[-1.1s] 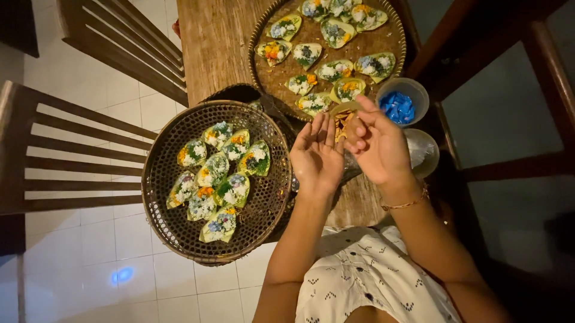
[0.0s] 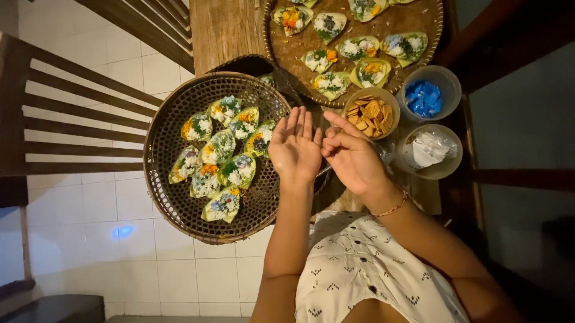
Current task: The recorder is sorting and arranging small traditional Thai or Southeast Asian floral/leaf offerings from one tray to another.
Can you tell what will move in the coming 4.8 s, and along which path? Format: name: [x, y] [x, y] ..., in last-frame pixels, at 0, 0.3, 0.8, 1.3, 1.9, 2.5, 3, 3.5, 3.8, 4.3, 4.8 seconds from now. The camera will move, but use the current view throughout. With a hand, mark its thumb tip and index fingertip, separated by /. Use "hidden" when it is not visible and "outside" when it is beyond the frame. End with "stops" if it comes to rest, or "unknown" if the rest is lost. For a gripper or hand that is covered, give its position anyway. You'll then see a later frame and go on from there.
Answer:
round woven basket of leaf offerings: [221, 157] [221, 157] [221, 157] [221, 157] [221, 157] [221, 157] [221, 157] [221, 157] [221, 157] [221, 157] [237, 152]
clear plastic bag: hidden hidden [373, 147] [373, 147] [373, 147] [370, 157] [363, 169] [355, 162] [357, 152] [374, 158] [374, 158]
left hand: [282, 123]/[297, 107] [290, 121]/[305, 106] [338, 128]/[345, 116] [344, 143]/[347, 139] [324, 159]/[331, 150] [354, 173]/[356, 173] [361, 182]/[356, 184] [358, 182]/[351, 176] [362, 179]/[355, 175] [323, 178]/[309, 163] [270, 188]/[263, 177]
right hand: [332, 139]/[325, 115] [341, 138]/[332, 115] [398, 144]/[390, 131] [413, 147]/[409, 134] [361, 172]/[359, 152] [380, 172]/[378, 159] [372, 185]/[367, 169] [373, 181]/[364, 161] [361, 176]/[365, 163] [332, 173]/[324, 169] [295, 186]/[293, 184]

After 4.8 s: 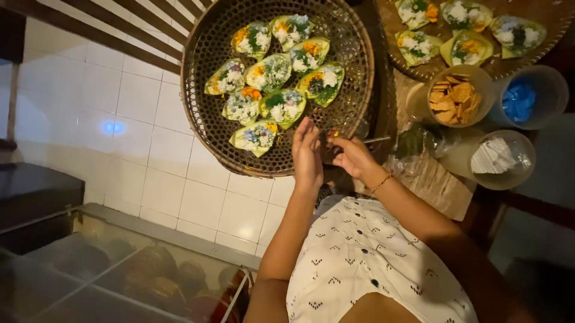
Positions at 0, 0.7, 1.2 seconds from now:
round woven basket of leaf offerings: [278, 83] [272, 76] [282, 2]
left hand: [312, 130]/[306, 118] [292, 98]/[290, 80] [258, 68]/[253, 40]
right hand: [332, 140]/[330, 138] [323, 138]/[333, 120] [320, 78]/[324, 66]

